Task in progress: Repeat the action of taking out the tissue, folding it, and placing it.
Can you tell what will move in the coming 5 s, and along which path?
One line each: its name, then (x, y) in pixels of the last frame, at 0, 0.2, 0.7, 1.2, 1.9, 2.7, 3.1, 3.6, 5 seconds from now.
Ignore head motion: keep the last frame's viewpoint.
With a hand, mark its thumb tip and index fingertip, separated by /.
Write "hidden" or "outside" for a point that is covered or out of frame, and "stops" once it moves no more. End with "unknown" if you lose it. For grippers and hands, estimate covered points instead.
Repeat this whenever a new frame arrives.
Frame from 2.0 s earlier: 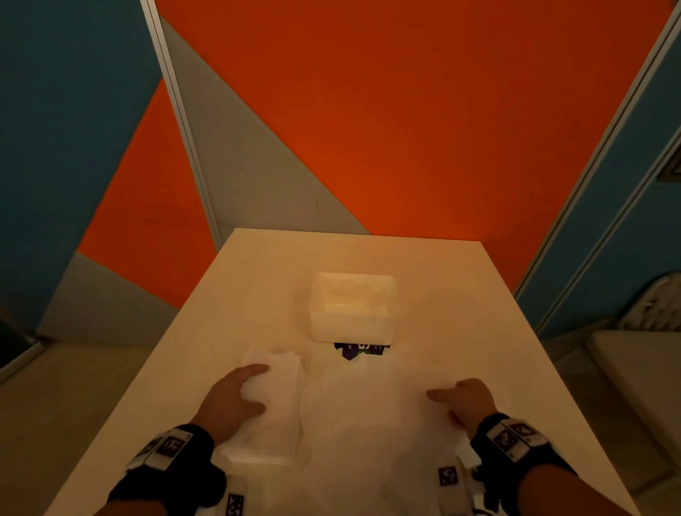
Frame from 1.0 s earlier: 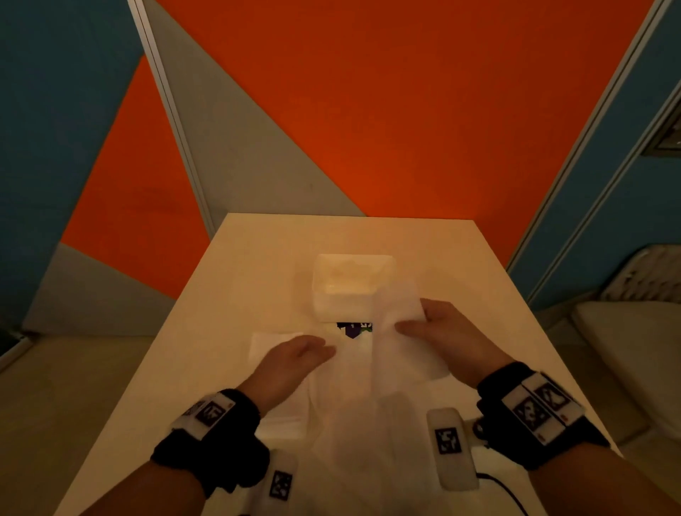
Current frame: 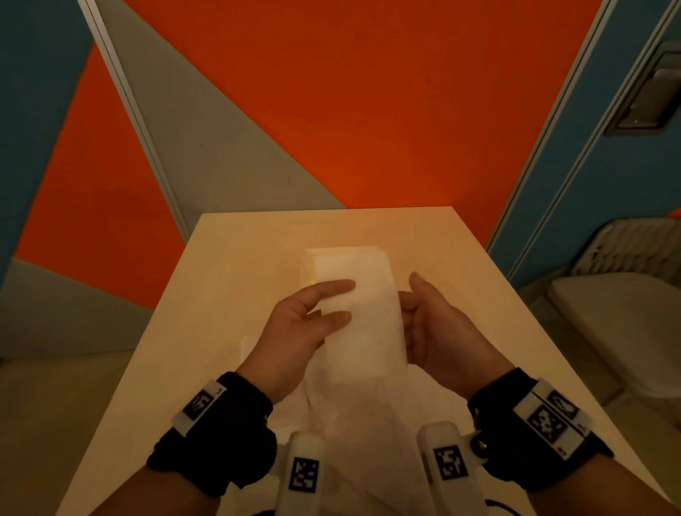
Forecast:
white tissue: (362, 314) (355, 308) (286, 340) (272, 388) (275, 382) (275, 382) hidden hidden hidden
white tissue: hidden hidden hidden (402, 379) (407, 377) (383, 297) (371, 312) (377, 323) (273, 379)
left hand: (348, 315)/(356, 287) (351, 325)/(348, 278) (288, 345)/(288, 312) (266, 396)/(269, 360) (301, 383)/(292, 340) (326, 295)/(367, 318) (327, 288)/(338, 268) (310, 274)/(336, 291) (275, 367)/(273, 335)
right hand: (401, 278)/(363, 301) (371, 321)/(361, 309) (429, 351)/(430, 342) (422, 411)/(418, 347) (423, 386)/(421, 354) (408, 267)/(401, 249) (415, 287)/(403, 261) (439, 282)/(410, 286) (414, 391)/(416, 334)

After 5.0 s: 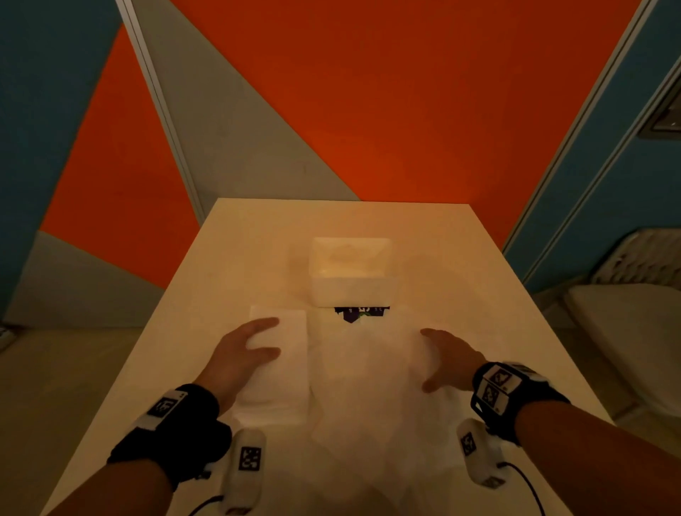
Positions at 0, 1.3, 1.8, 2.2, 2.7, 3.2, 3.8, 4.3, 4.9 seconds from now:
white tissue: hidden (404, 353) (381, 303) (379, 303) (392, 302) (384, 287) (354, 296) (276, 365) (279, 362)
left hand: (279, 349)/(279, 318) (288, 369)/(295, 329) (329, 279)/(361, 302) (343, 279)/(351, 263) (324, 267)/(356, 281) (346, 290)/(353, 262) (348, 302)/(354, 265) (280, 373)/(275, 336) (284, 364)/(271, 326)
right hand: (416, 386)/(422, 329) (419, 337)/(417, 326) (406, 267)/(395, 266) (413, 286)/(403, 263) (434, 287)/(425, 294) (429, 289)/(438, 229) (404, 259)/(403, 232) (389, 398)/(393, 345) (408, 365)/(398, 341)

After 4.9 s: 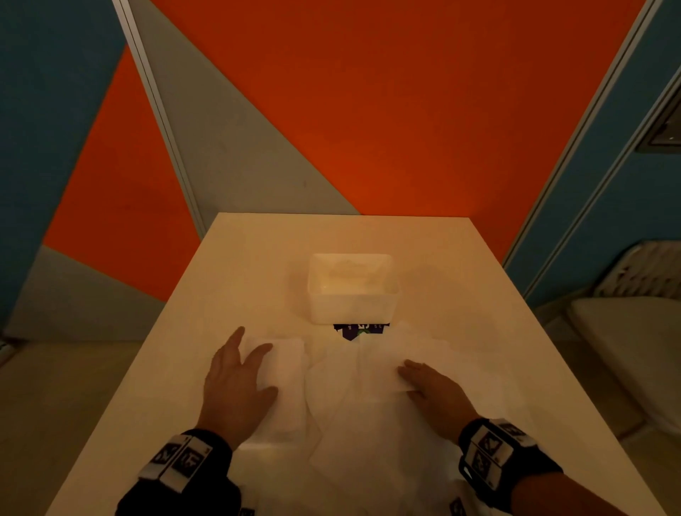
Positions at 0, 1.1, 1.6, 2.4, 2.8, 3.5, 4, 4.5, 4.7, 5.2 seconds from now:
white tissue: (402, 370) (411, 340) (395, 334) (389, 360) (344, 350) (280, 397) (282, 383) (282, 383) (282, 383) hidden
white tissue: hidden hidden hidden hidden hidden (369, 414) (382, 416) (381, 343) (374, 308) (377, 318)
left hand: (281, 385)/(268, 345) (358, 321)/(364, 309) (367, 311)/(370, 308) (369, 342)/(380, 311) (323, 338)/(323, 297) (272, 402)/(268, 361) (277, 392)/(266, 348) (341, 351)/(362, 422) (322, 315)/(364, 332) (340, 310)/(343, 280)
right hand: (408, 385)/(398, 360) (437, 278)/(420, 289) (394, 352)/(392, 295) (413, 298)/(409, 300) (410, 377)/(419, 372) (409, 411)/(416, 403) (409, 403)/(415, 387) (386, 303)/(375, 295) (419, 279)/(403, 256) (423, 311)/(403, 302)

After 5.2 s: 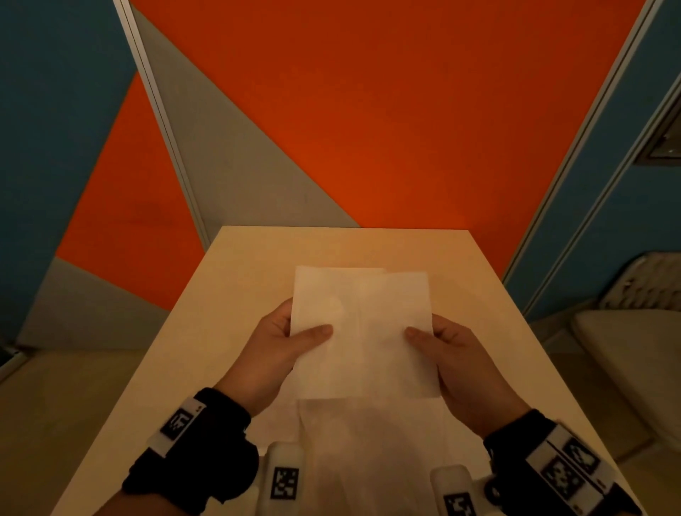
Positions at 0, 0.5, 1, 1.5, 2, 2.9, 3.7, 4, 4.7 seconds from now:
white tissue: (364, 334) (360, 331) (364, 330) (357, 326) (357, 308) (294, 350) (263, 402) (266, 402) hidden
white tissue: hidden hidden hidden hidden hidden hidden (426, 397) (430, 401) (368, 323)
left hand: (327, 327)/(331, 298) (319, 326)/(325, 300) (319, 327)/(324, 304) (320, 319)/(326, 299) (314, 301)/(318, 290) (289, 350)/(290, 325) (262, 411)/(267, 375) (278, 395)/(277, 349) (330, 312)/(351, 308)
right hand: (408, 328)/(389, 319) (406, 325)/(388, 324) (411, 321)/(394, 321) (403, 313)/(389, 311) (411, 298)/(397, 297) (409, 345)/(416, 338) (426, 404)/(432, 368) (440, 388)/(446, 367) (393, 290)/(381, 269)

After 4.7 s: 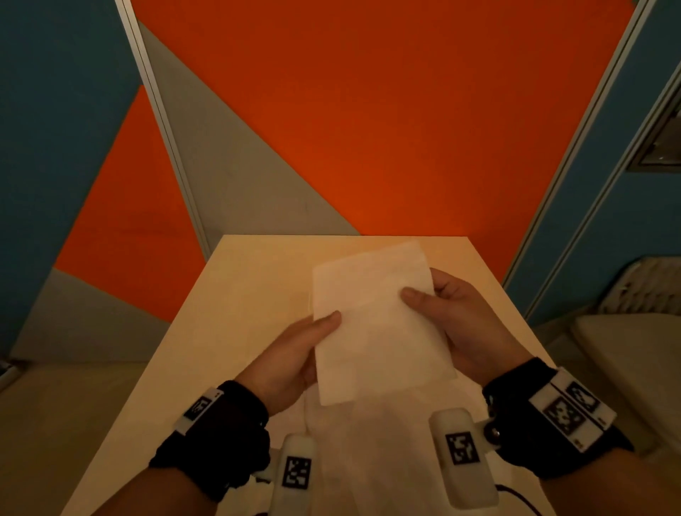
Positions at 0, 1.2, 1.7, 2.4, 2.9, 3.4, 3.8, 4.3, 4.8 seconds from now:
white tissue: (380, 325) (363, 369) (273, 409) (273, 416) (273, 416) hidden hidden hidden hidden
white tissue: hidden hidden (381, 412) (385, 404) (383, 349) (356, 332) (380, 310) (362, 332) (272, 410)
left hand: (340, 315)/(360, 312) (364, 348)/(378, 320) (271, 413)/(272, 375) (272, 411)/(268, 368) (332, 345)/(331, 306) (354, 303)/(355, 301) (332, 302)/(334, 295) (364, 337)/(366, 295) (275, 407)/(271, 379)
right hand: (402, 293)/(389, 272) (368, 308)/(360, 264) (397, 444)/(394, 381) (413, 371)/(413, 388) (402, 298)/(387, 304) (366, 330)/(391, 256) (415, 276)/(407, 272) (380, 277)/(385, 281) (409, 434)/(427, 391)

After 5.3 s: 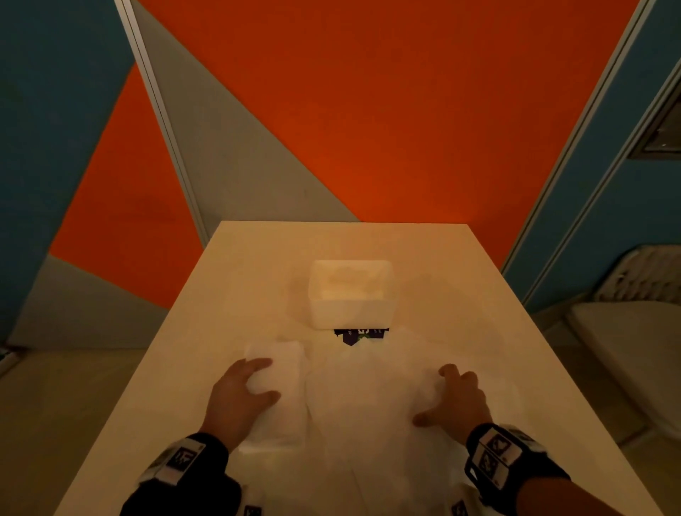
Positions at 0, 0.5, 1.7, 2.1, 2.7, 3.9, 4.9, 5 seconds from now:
white tissue: hidden (368, 397) (360, 341) (361, 315) (371, 327) (378, 343) (367, 329) (326, 329)
white tissue: hidden hidden hidden hidden hidden (391, 378) (383, 279) (401, 327)
left hand: (278, 394)/(275, 360) (283, 401)/(308, 367) (348, 357)/(345, 363) (323, 319)/(316, 283) (331, 317)/(315, 273) (341, 328)/(350, 308) (347, 326)/(327, 332) (312, 320)/(296, 335)
right hand: (409, 417)/(439, 371) (395, 415)/(370, 373) (390, 301)/(401, 306) (396, 295)/(399, 264) (405, 282)/(391, 271) (402, 304)/(391, 294) (399, 290)/(394, 270) (414, 291)/(408, 271)

